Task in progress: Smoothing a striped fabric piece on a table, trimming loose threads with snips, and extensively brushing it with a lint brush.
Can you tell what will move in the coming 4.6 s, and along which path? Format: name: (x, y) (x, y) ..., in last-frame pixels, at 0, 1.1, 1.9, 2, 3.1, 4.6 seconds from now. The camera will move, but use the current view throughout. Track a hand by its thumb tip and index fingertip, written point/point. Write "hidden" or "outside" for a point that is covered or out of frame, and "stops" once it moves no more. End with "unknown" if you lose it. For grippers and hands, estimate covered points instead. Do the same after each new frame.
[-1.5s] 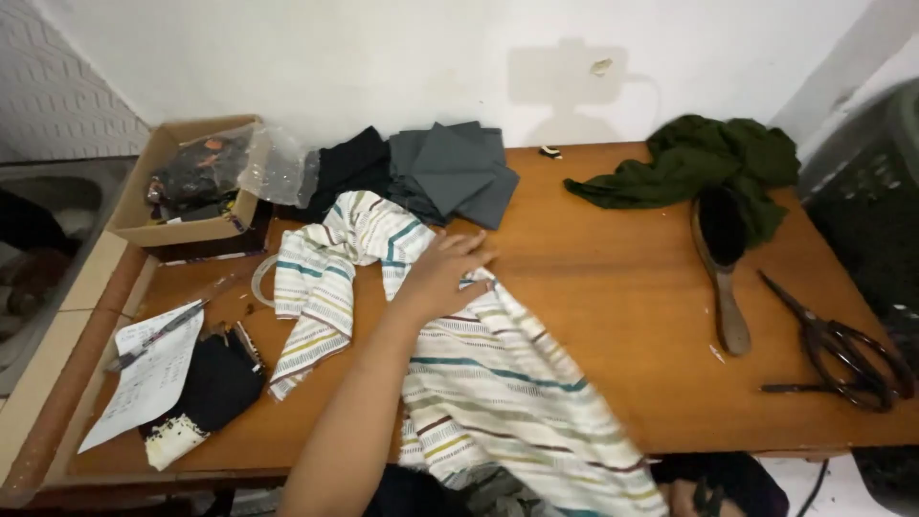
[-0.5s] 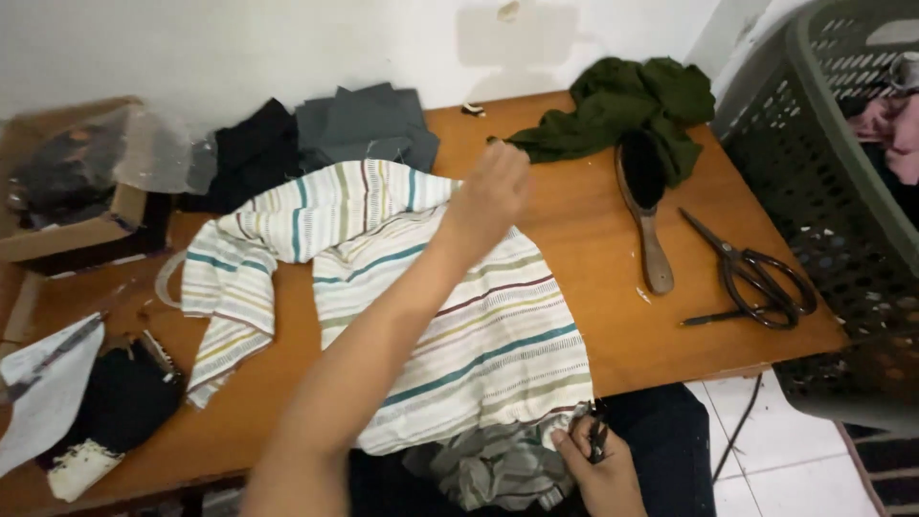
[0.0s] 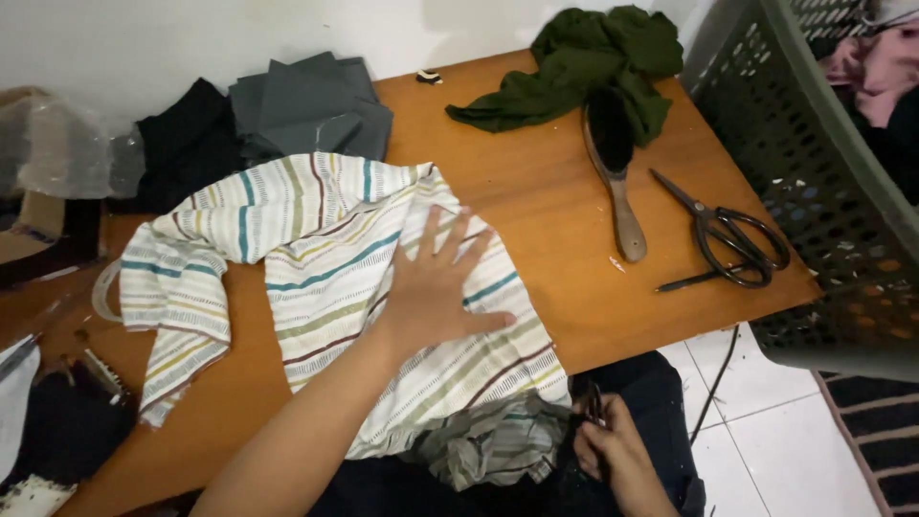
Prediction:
small black thread snips: (593, 406) (591, 387) (570, 375) (568, 375) (574, 378) (563, 364)
left hand: (517, 323)/(493, 232) (511, 427)/(558, 368) (502, 430)/(555, 363) (502, 431)/(554, 362) (524, 381)/(503, 397) (522, 348)/(509, 283)
right hand: (585, 418)/(587, 417) (594, 408)/(593, 367) (578, 407)/(575, 371) (575, 406)/(574, 370) (583, 402)/(578, 370) (578, 394)/(568, 363)

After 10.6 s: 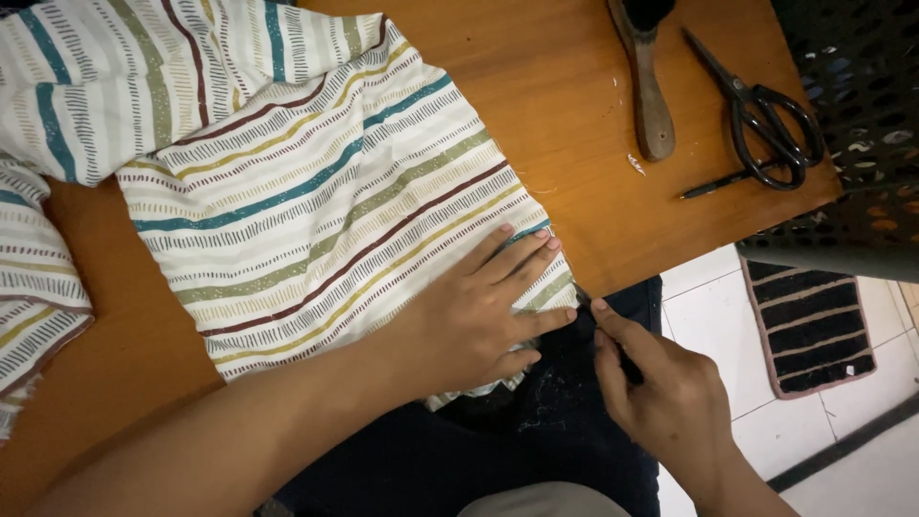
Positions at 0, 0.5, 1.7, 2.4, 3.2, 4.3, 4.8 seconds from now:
small black thread snips: (592, 316) (587, 310) (583, 304) (585, 308) (589, 311) (580, 299) (584, 304)
right hand: (604, 339)/(599, 310) (598, 335)/(593, 304) (592, 329)/(590, 296) (593, 330)/(591, 300) (595, 334)/(597, 302) (584, 326)/(587, 295) (587, 329)/(593, 297)

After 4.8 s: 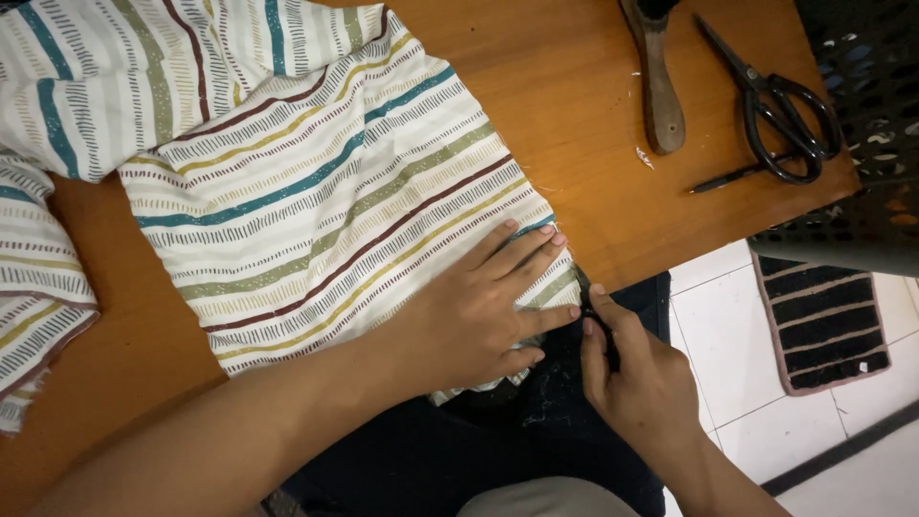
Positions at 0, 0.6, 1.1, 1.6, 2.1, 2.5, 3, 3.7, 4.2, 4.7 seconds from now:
white striped fabric: (302, 198) (308, 201) (326, 262) (340, 290) (354, 287) (362, 294) (398, 330) (416, 336) (415, 329) (413, 329)
small black thread snips: (589, 302) (641, 321) (608, 399) (643, 450) (647, 467) (660, 491) (662, 498) (606, 468) (597, 446) (607, 465)
left hand: (544, 351)/(579, 307) (535, 363)/(606, 300) (545, 452)/(572, 327) (327, 493)/(249, 502) (441, 498)/(421, 422) (495, 489)/(500, 430) (583, 484)/(561, 422) (607, 497)/(544, 425) (604, 491)/(558, 432) (603, 489)/(536, 425)
right hand: (592, 327)/(598, 295) (635, 337)/(633, 302) (554, 386)/(594, 406) (577, 458)/(622, 468) (581, 470)/(632, 480) (591, 494)/(640, 507) (646, 507)/(632, 515) (617, 467)/outside (608, 457)/(580, 497) (615, 477)/outside

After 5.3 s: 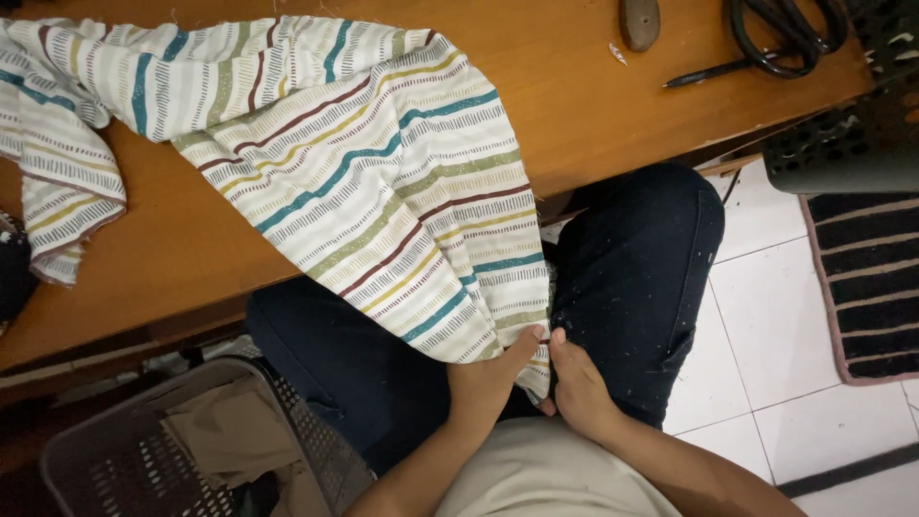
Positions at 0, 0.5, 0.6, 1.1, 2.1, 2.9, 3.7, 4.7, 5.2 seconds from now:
small black thread snips: (553, 323) (552, 321) (553, 321) (553, 315) (554, 312) (556, 305) (555, 311) (552, 291) (554, 287)
left hand: (537, 328)/(484, 279) (534, 328)/(495, 286) (534, 328)/(494, 286) (536, 331)/(501, 289) (539, 335)/(499, 286) (540, 336)/(507, 287) (539, 336)/(506, 289) (539, 338)/(516, 292) (540, 339)/(516, 292)
right hand: (557, 333)/(541, 395) (554, 330)/(540, 395) (556, 329)/(540, 389) (558, 321)/(532, 351) (558, 319)/(528, 358) (561, 308)/(519, 317) (562, 311)/(519, 323) (556, 296)/(509, 297) (558, 291)/(524, 303)

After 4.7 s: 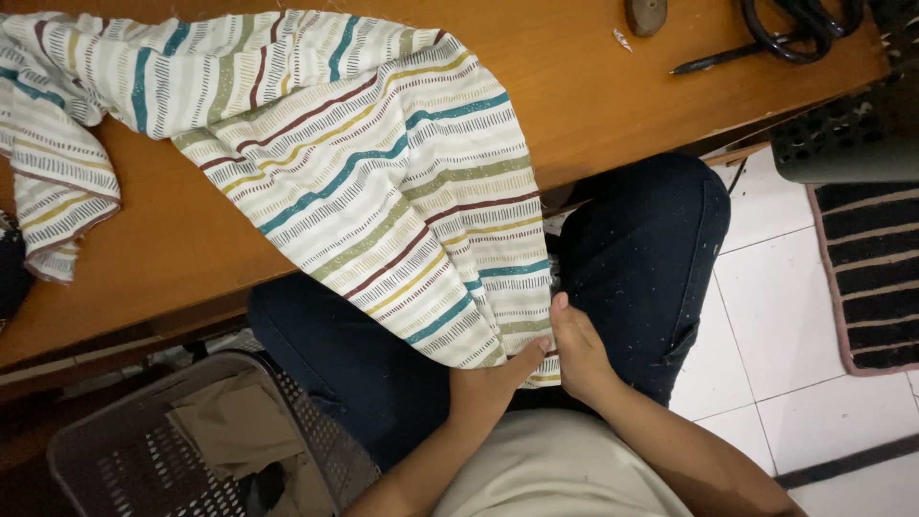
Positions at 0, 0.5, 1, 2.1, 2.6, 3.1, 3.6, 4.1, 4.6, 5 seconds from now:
small black thread snips: (556, 292) (557, 287) (556, 279) (551, 273) (553, 271) (552, 265) (552, 270) (549, 254) stops
right hand: (560, 297)/(512, 296) (561, 292)/(527, 302) (559, 283)/(517, 292) (556, 278)/(516, 293) (558, 271)/(521, 291) (554, 269)/(510, 277) (558, 271)/(531, 293) (555, 255)/(512, 281) (555, 258)/(516, 283) (556, 257)/(512, 277)

